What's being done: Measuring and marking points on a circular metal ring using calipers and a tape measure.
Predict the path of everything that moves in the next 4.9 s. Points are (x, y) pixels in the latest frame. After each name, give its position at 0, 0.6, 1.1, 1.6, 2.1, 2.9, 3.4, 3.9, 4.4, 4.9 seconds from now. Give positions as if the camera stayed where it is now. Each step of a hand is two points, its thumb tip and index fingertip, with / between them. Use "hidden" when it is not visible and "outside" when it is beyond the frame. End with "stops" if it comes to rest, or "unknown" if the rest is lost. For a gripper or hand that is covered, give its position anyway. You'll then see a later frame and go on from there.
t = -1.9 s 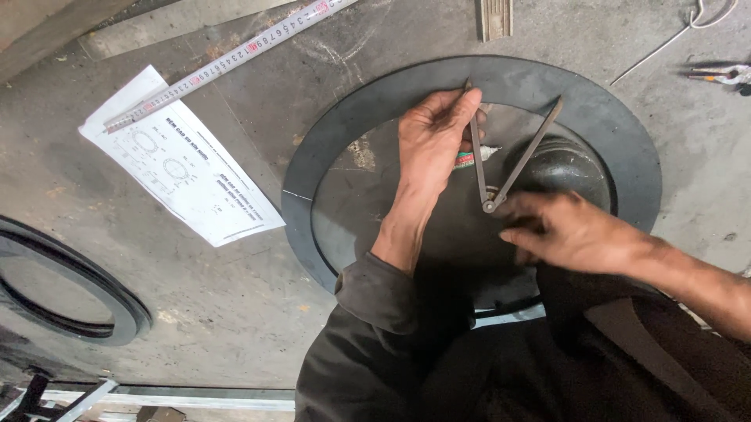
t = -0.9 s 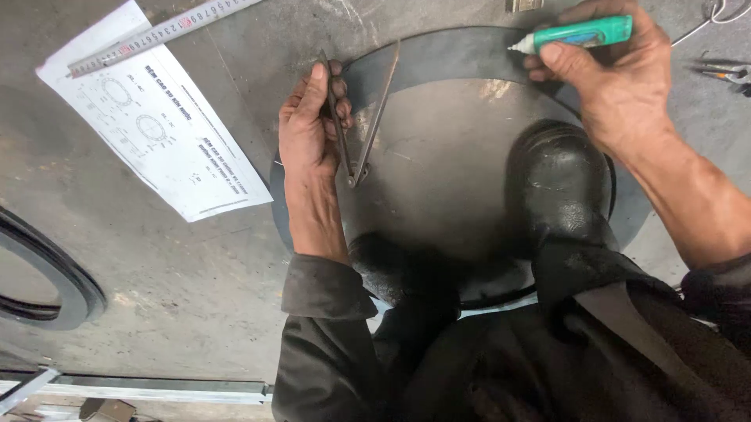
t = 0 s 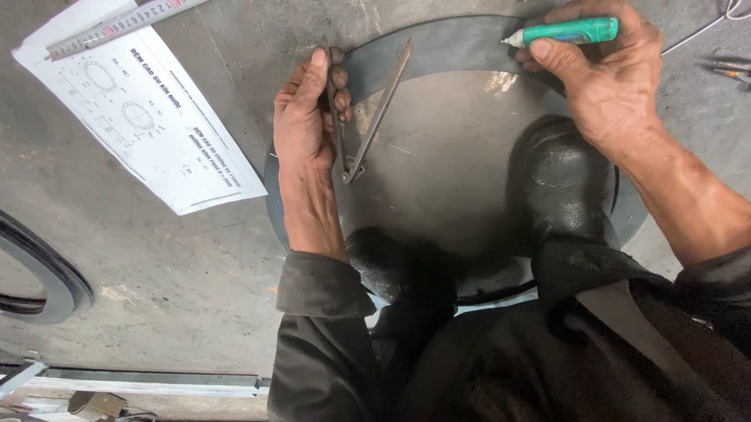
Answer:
metal divider calipers: (340, 143) (338, 140) (332, 143) (330, 142) (330, 142) (330, 143) (331, 145) (333, 146) (337, 142) (366, 154)
green correction pen: (563, 32) (564, 31) (566, 36) (566, 40) (569, 42) (567, 42) (561, 48) (560, 54) (690, 51) (747, 88)
left hand: (316, 54)/(338, 60) (316, 53)/(337, 58) (306, 55)/(331, 57) (306, 53)/(332, 55) (304, 52)/(331, 54) (307, 52)/(332, 56) (307, 53)/(332, 57) (308, 54)/(333, 57) (313, 53)/(337, 56) (344, 59)/(365, 63)
right hand: (534, 42)/(544, 23) (536, 46)/(542, 33) (541, 46)/(551, 31) (541, 50)/(553, 37) (546, 54)/(562, 37) (543, 54)/(557, 40) (538, 55)/(552, 47) (536, 59)/(553, 52) (651, 63)/(687, 35) outside/(746, 93)

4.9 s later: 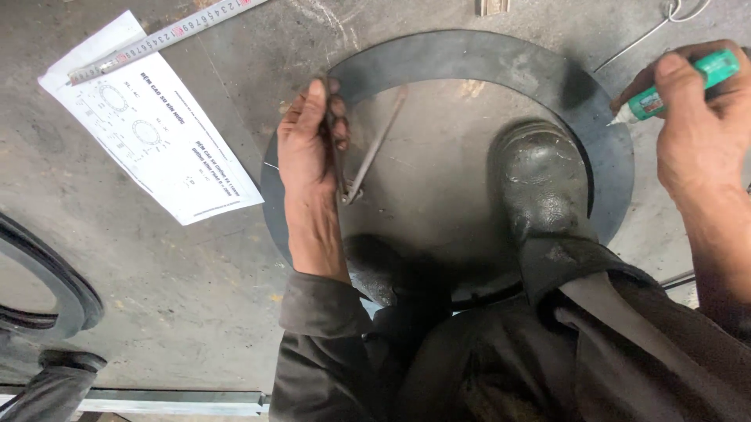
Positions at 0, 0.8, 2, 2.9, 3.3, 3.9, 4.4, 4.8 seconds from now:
metal divider calipers: (338, 166) (437, 183) (438, 163) (408, 153) (410, 154) (410, 158) (412, 154) (412, 150)
green correction pen: (669, 91) (625, 120) (524, 154) (487, 139) (486, 137) (481, 142) (487, 138) (492, 137)
left hand: (312, 85)/(333, 88) (439, 114)/(450, 124) (415, 94)/(428, 99) (371, 90)/(384, 89) (369, 91)/(382, 88) (371, 90)/(384, 90) (376, 89)/(389, 86) (378, 87)/(390, 89)
right hand: (673, 90)/(668, 96) (597, 125)/(609, 121) (490, 141)/(489, 143) (452, 124)/(452, 124) (452, 122)/(455, 123) (449, 125)/(456, 131) (454, 123)/(460, 127) (457, 120)/(459, 124)

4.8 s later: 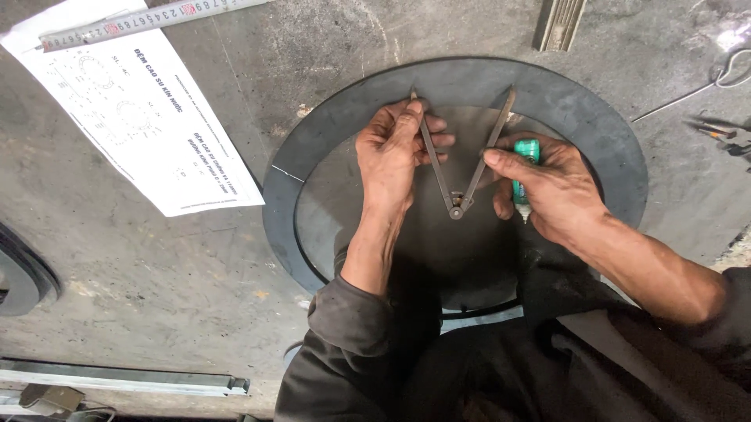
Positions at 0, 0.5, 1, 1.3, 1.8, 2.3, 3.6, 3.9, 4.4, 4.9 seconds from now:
green correction pen: (523, 176) (521, 175) (518, 180) (528, 176) (528, 64) (446, 61) (439, 67) (440, 66) (435, 82) (445, 66)
right hand: (491, 154)/(490, 156) (487, 153)/(489, 156) (486, 155)/(488, 159) (496, 160)/(497, 160) (532, 60)/(525, 50) (436, 80)/(437, 59) (429, 85)/(430, 69) (428, 79)/(429, 66) (421, 90)/(426, 76) (433, 80)/(436, 68)

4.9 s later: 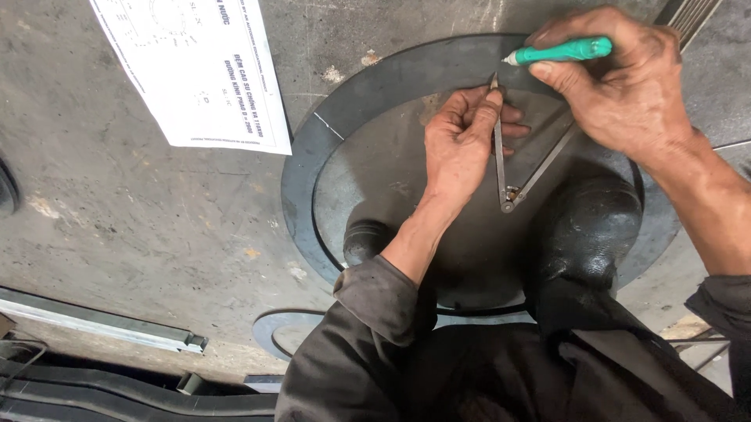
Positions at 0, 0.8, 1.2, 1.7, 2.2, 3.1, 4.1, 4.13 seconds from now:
metal divider calipers: (500, 169) (501, 167) (501, 167) (500, 168) (503, 167) (504, 168) (455, 160) (451, 159)
green correction pen: (559, 52) (556, 51) (553, 54) (550, 60) (555, 55) (561, 56) (666, 111) (631, 119)
left hand: (495, 94)/(502, 94) (495, 92)/(502, 93) (496, 91)/(502, 92) (496, 92)/(503, 93) (497, 92)/(504, 92) (498, 90)/(507, 90) (442, 82)/(453, 80) (437, 81)/(448, 80)
right hand: (538, 64)/(549, 51) (541, 64)/(553, 55) (532, 62)/(545, 50) (528, 67)/(551, 58) (536, 64)/(553, 48) (539, 66)/(562, 59) (633, 114)/(634, 118) (607, 116)/(605, 118)

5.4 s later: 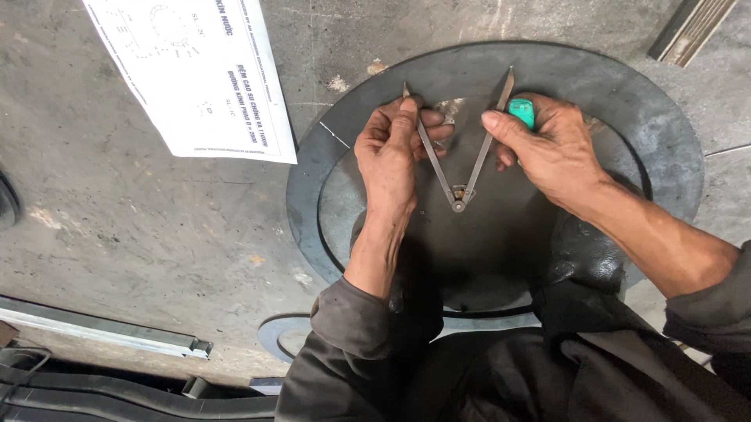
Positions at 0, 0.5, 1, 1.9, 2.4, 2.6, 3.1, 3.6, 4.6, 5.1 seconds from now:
green correction pen: (520, 120) (521, 124) (524, 124) (526, 122) (528, 120) (528, 120) (528, 120) (530, 120) (423, 57) (420, 58)
right hand: (489, 116)/(496, 136) (489, 115)/(495, 131) (491, 116)/(495, 129) (491, 112)/(497, 124) (494, 109)/(497, 124) (495, 109)/(500, 123) (494, 108)/(494, 119) (497, 108)/(499, 122) (415, 79)/(416, 70) (414, 78)/(408, 76)

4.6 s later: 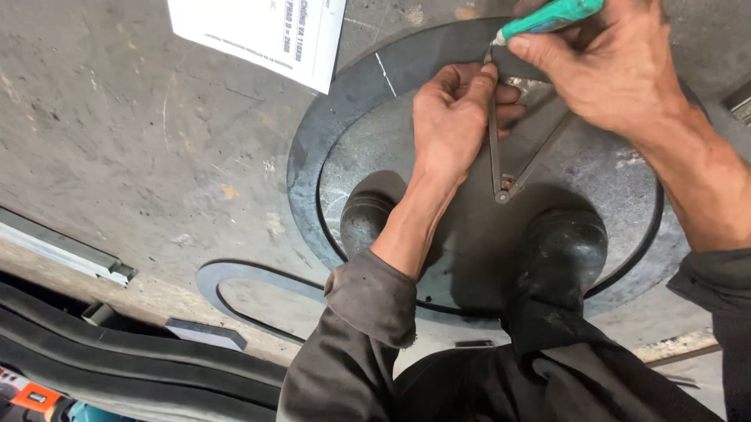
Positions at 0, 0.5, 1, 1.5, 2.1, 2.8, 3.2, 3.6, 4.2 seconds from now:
metal divider calipers: (495, 157) (499, 160) (504, 161) (502, 161) (502, 159) (434, 171) stops
green correction pen: (549, 16) (544, 17) (546, 17) (542, 17) (542, 17) (547, 124) (538, 109) (536, 108) (531, 107)
left hand: (490, 67)/(497, 75) (488, 77)/(495, 80) (490, 78)/(499, 77) (488, 76)/(497, 76) (488, 76)/(498, 75) (402, 102)/(415, 102) (398, 102)/(413, 103) stops
right hand: (528, 40)/(533, 29) (526, 39)/(521, 34) (524, 37)/(524, 34) (521, 40)/(521, 31) (524, 42)/(523, 30) (509, 119)/(509, 120) (500, 105)/(499, 107) (499, 106)/(497, 108) (495, 101)/(495, 110)

